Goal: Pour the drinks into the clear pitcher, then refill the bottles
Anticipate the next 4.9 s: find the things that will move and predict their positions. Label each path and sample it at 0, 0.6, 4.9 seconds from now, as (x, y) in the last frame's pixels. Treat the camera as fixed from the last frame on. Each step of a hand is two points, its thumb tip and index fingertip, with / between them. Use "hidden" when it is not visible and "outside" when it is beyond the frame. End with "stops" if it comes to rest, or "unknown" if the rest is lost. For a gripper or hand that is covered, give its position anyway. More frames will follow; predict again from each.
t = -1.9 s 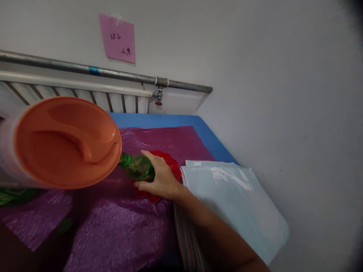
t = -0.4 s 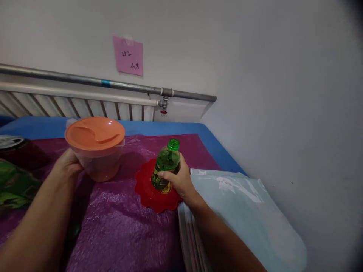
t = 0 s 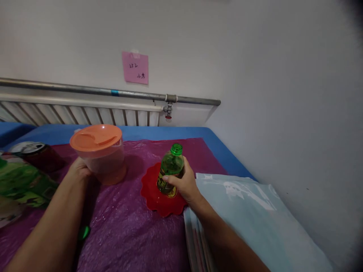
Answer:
green plastic bottle: (171, 172) (167, 174) (205, 135)
right hand: (163, 177)/(171, 156) (160, 180)/(168, 158) (181, 152)/(182, 146)

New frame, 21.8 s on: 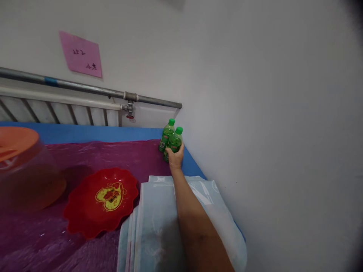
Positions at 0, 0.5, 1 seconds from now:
green plastic bottle: (174, 144) (143, 151) (143, 151)
green bottle cap: (179, 131) (152, 130) (152, 130)

